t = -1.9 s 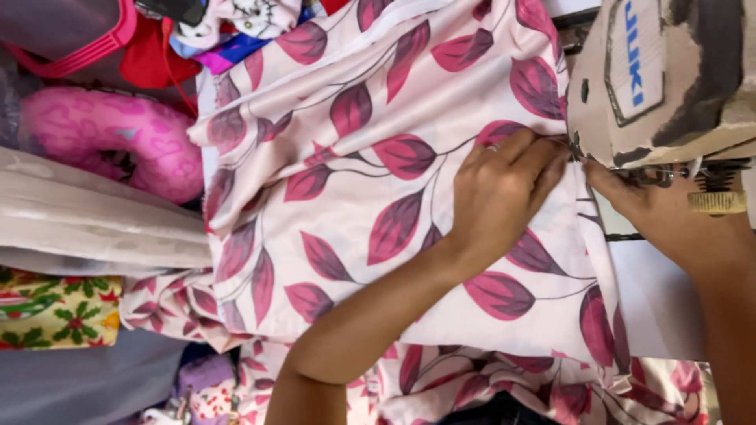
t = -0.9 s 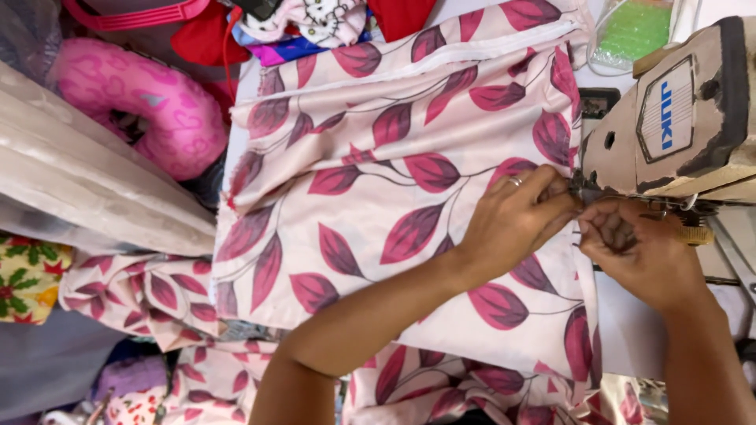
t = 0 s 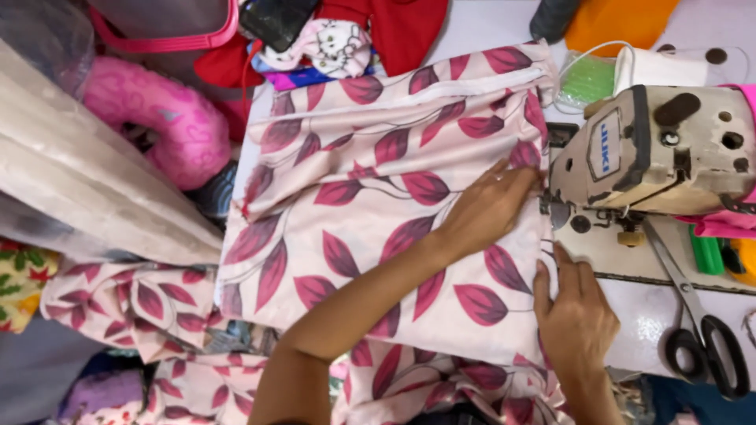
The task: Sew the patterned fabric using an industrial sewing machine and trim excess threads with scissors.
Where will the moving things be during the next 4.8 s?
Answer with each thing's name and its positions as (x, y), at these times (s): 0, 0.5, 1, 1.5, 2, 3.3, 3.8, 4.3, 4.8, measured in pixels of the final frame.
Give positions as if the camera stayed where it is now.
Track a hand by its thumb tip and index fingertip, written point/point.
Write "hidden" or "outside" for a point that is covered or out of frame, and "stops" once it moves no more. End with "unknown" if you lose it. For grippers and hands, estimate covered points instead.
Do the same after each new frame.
pink leaf-patterned fabric with zipper: (396, 207) (398, 201) (400, 187) (403, 183) (402, 188) (403, 185) (422, 180) stops
left hand: (529, 188)/(535, 180) (520, 187)/(547, 165) (505, 185)/(532, 177) (515, 187)/(530, 183) (515, 187)/(531, 182) (521, 183)/(525, 182) (520, 224)/(544, 224) (527, 236)/(554, 233) (526, 234)/(552, 233)
right hand: (543, 261)/(556, 243) (552, 276)/(562, 255) (543, 282)/(545, 254) (545, 288)/(549, 258) (542, 296)/(550, 261) (538, 287)/(555, 256) (554, 284)/(568, 261) (553, 287)/(566, 260) (553, 291)/(556, 260)

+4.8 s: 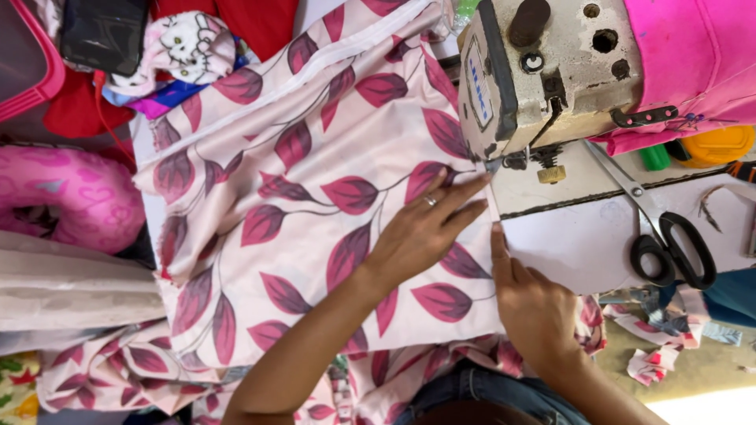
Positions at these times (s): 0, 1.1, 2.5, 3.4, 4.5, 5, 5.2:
pink leaf-patterned fabric with zipper: (328, 195) (323, 196) (308, 203) stops
black-handled scissors: (650, 213) (650, 213) (650, 213) (650, 213) (650, 213) (624, 204) (627, 229)
left hand: (457, 211)/(482, 204) (463, 214)/(484, 198) (477, 195)/(474, 184) (440, 204)/(452, 204) (539, 280)/(531, 282) (437, 191)/(459, 189) (420, 187)/(445, 180)
right hand: (505, 260)/(498, 228) (497, 260)/(493, 226) (517, 224)/(511, 209) (472, 179)/(442, 187) (582, 282)/(566, 288) (631, 252)/(655, 211) (637, 275)/(659, 238)

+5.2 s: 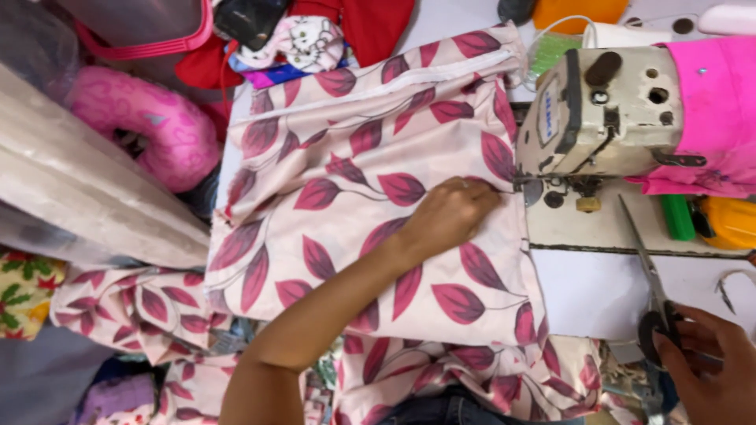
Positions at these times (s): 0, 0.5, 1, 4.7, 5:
black-handled scissors: (656, 289) (533, 316) (504, 244) (522, 180) (522, 180)
left hand: (478, 204)/(502, 203) (489, 205)/(495, 207) (490, 202)/(487, 201) (486, 159)/(481, 164) (491, 157)/(485, 161)
right hand: (657, 336)/(683, 307) (581, 378)/(495, 339) (521, 292)/(478, 286) (582, 239)/(572, 224) (605, 174)/(551, 184)

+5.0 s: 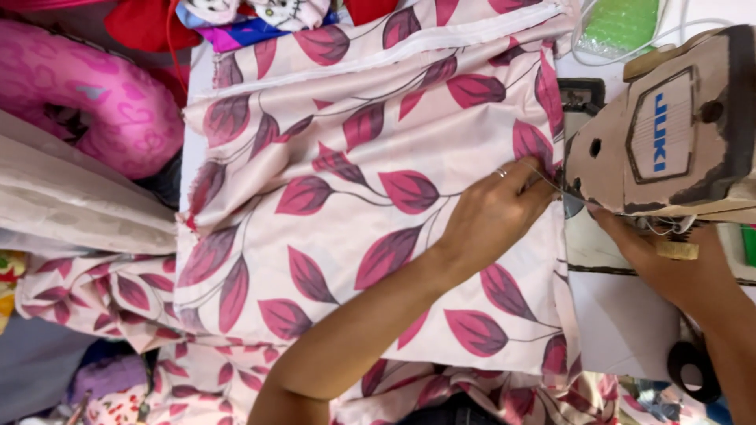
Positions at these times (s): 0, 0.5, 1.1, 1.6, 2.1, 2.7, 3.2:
left hand: (544, 189)/(536, 194) (539, 194)/(535, 195) (558, 199)/(545, 195) (548, 205)/(569, 203) (516, 183)/(530, 186) (528, 175)/(543, 160) (521, 173)/(550, 157)
right hand: (681, 204)/(603, 207) (588, 219)/(576, 196) (609, 213)/(577, 196) (572, 274)/(572, 265) (591, 283)/(589, 265) (558, 275)/(565, 248) (564, 284)/(561, 251)

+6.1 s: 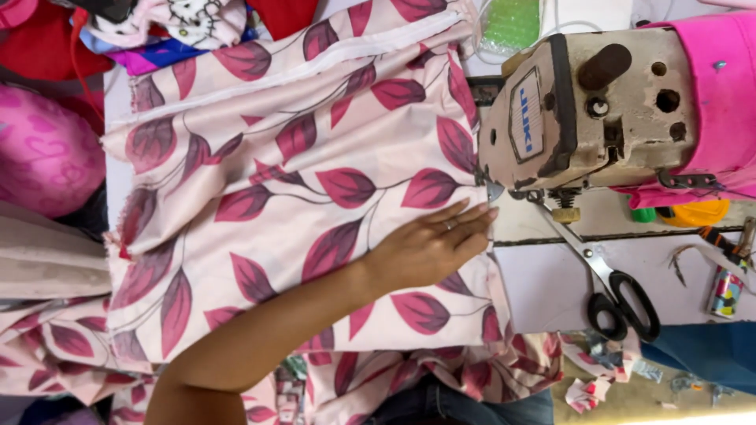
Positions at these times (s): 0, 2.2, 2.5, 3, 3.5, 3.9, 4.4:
pink leaf-patterned fabric with zipper: (313, 195) (311, 192) (321, 181) (334, 174) (346, 169) (352, 168) (355, 174)
left hand: (489, 245)/(479, 240) (479, 258)/(493, 237) (473, 274)/(490, 270) (483, 187)/(473, 164) (489, 204)/(483, 202) (506, 260)/(505, 266) (513, 184)/(485, 141)

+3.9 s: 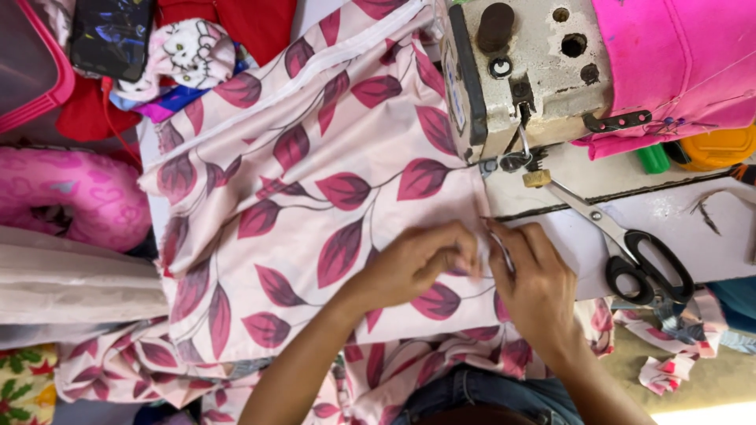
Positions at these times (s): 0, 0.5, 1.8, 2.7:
black-handled scissors: (614, 231) (614, 231) (614, 231) (572, 216)
left hand: (474, 260)/(472, 267) (456, 185)/(416, 148) (435, 252)/(437, 247) (468, 200)/(469, 212)
right hand: (493, 240)/(489, 229) (490, 245)/(488, 225) (465, 209)/(445, 192) (574, 228)/(572, 222)

